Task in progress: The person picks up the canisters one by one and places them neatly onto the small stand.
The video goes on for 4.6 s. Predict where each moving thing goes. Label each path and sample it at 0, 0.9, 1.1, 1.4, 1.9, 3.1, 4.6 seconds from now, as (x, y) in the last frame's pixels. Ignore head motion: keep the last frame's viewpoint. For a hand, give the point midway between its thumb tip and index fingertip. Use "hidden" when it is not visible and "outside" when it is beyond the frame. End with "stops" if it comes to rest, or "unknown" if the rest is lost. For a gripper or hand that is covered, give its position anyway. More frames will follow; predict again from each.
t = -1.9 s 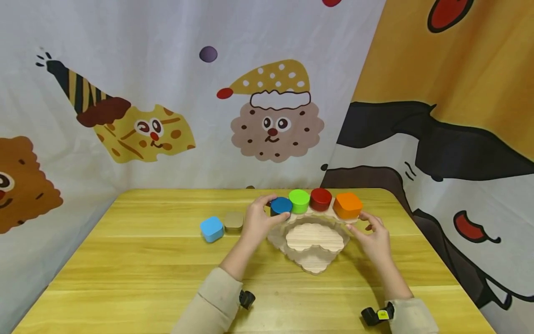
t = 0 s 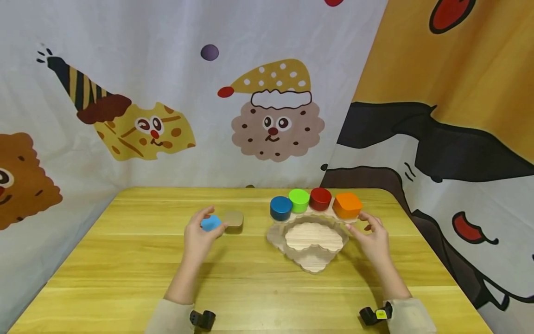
light blue square canister: (212, 225) (212, 227) (212, 227) (211, 227) (211, 228) (219, 216) (299, 221)
left hand: (222, 216) (208, 225) (208, 226) (207, 228) (209, 228) (217, 216) (298, 220)

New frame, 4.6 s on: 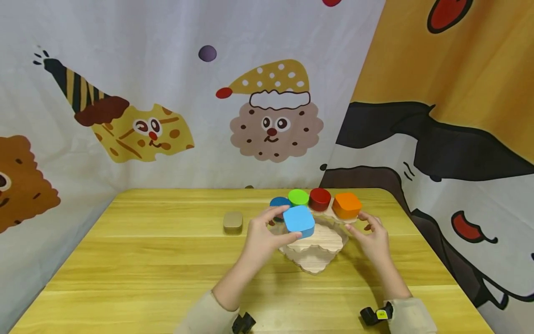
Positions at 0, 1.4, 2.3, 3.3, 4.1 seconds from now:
light blue square canister: (299, 222) (331, 231) (331, 235) stops
left hand: (298, 221) (331, 228) (332, 233) (302, 241) (253, 228)

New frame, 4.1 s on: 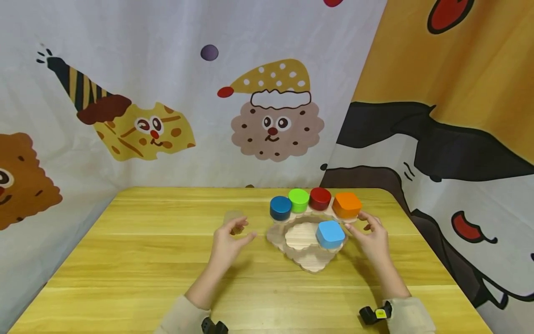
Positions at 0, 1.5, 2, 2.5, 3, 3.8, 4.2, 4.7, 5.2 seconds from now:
gold square canister: (234, 219) (234, 221) (233, 221) (235, 220) (235, 220) (240, 214) (246, 210) (264, 215) (280, 221)
left hand: (253, 226) (234, 218) (234, 218) (235, 219) (235, 219) (241, 213) (246, 210) (265, 214) (282, 221)

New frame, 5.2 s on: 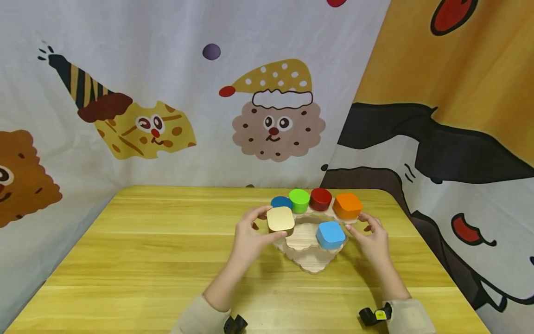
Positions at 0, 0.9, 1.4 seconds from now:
gold square canister: (280, 222) (296, 234) (299, 236)
left hand: (282, 221) (299, 234) (301, 235)

